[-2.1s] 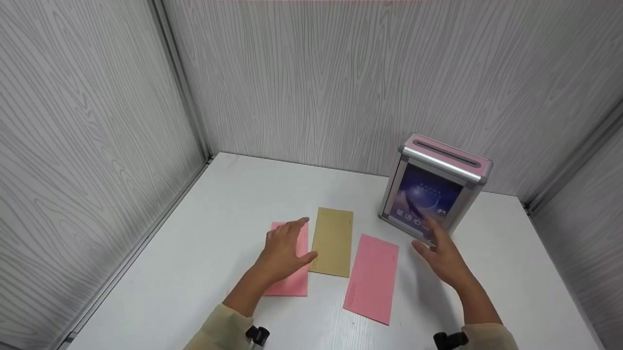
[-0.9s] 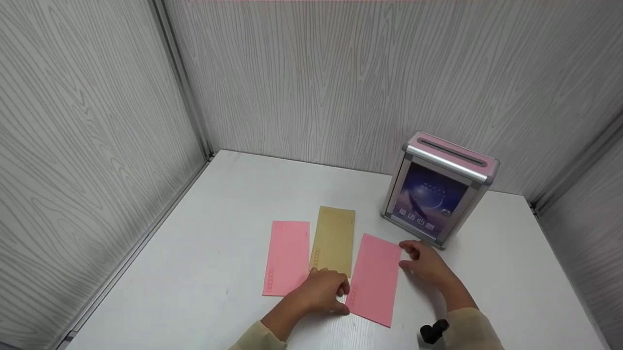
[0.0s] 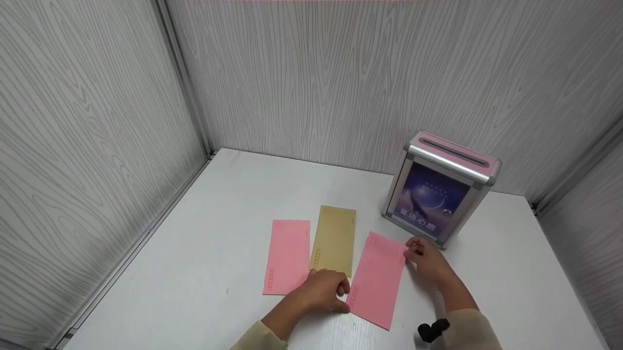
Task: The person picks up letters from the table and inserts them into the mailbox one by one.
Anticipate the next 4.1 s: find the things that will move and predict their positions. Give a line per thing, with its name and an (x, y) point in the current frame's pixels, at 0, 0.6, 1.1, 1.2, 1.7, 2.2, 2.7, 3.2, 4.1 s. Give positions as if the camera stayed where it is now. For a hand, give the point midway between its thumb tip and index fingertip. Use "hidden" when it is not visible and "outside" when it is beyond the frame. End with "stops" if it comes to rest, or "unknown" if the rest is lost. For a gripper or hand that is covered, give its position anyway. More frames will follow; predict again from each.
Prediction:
pink envelope: (378, 279) (380, 278) (382, 271) (383, 266) (386, 257) (390, 247) (392, 246) (391, 245) (408, 219)
left hand: (344, 297) (344, 298) (346, 295) (346, 291) (346, 279) (352, 272) (363, 225) (369, 200) (386, 176)
right hand: (401, 244) (404, 237) (407, 228) (408, 225) (415, 216) (419, 204) (421, 201) (418, 201) (431, 199)

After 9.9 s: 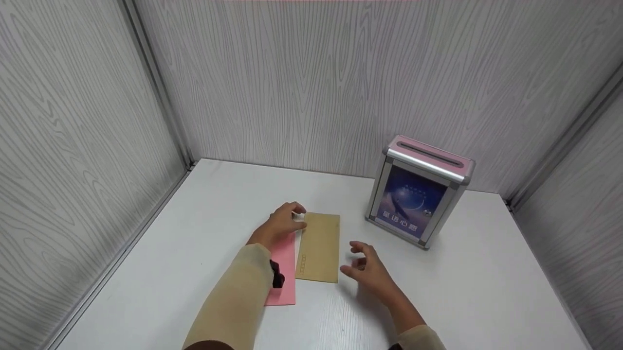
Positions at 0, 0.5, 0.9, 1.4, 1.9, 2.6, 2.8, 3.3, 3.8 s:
left hand: (302, 213) (301, 216) (301, 216) (299, 217) (296, 211) (297, 205) (296, 203) (298, 198) (302, 195)
right hand: (341, 249) (332, 263) (331, 265) (332, 265) (332, 265) (332, 265) (332, 265) (335, 273) (336, 275)

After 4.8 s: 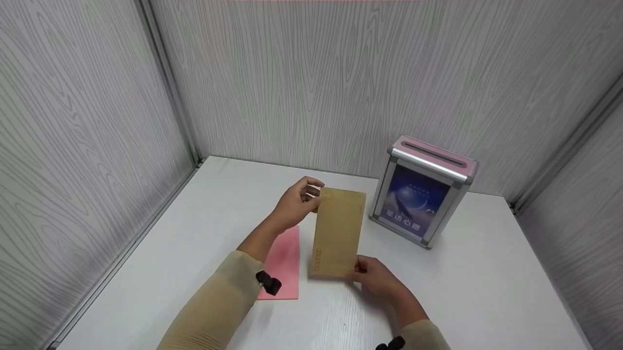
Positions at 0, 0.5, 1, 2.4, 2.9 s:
brown envelope: (338, 233) (341, 237) (348, 242) (373, 239) (378, 238)
left hand: (320, 188) (328, 192) (334, 195) (355, 194) (360, 191)
right hand: (341, 268) (337, 268) (356, 245) (401, 205) (406, 201)

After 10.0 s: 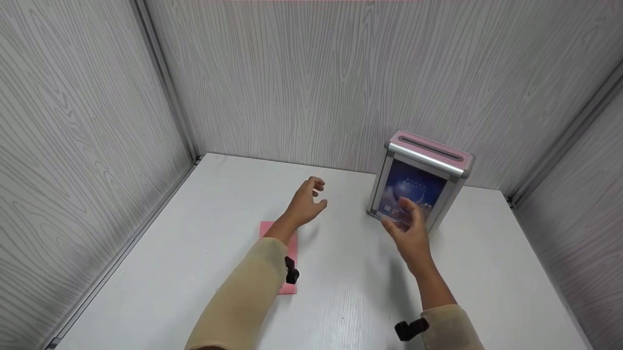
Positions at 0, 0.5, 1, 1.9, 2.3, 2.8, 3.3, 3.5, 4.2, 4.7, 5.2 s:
pink envelope: (290, 255) (290, 255) (290, 255) (290, 255) (290, 255) (278, 257) stops
left hand: (322, 188) (299, 206) (270, 212) (267, 223) (266, 225) (267, 226) (266, 226) (266, 225) (266, 228) (269, 225) (262, 215)
right hand: (386, 205) (355, 232) (328, 246) (300, 267) (297, 270) stops

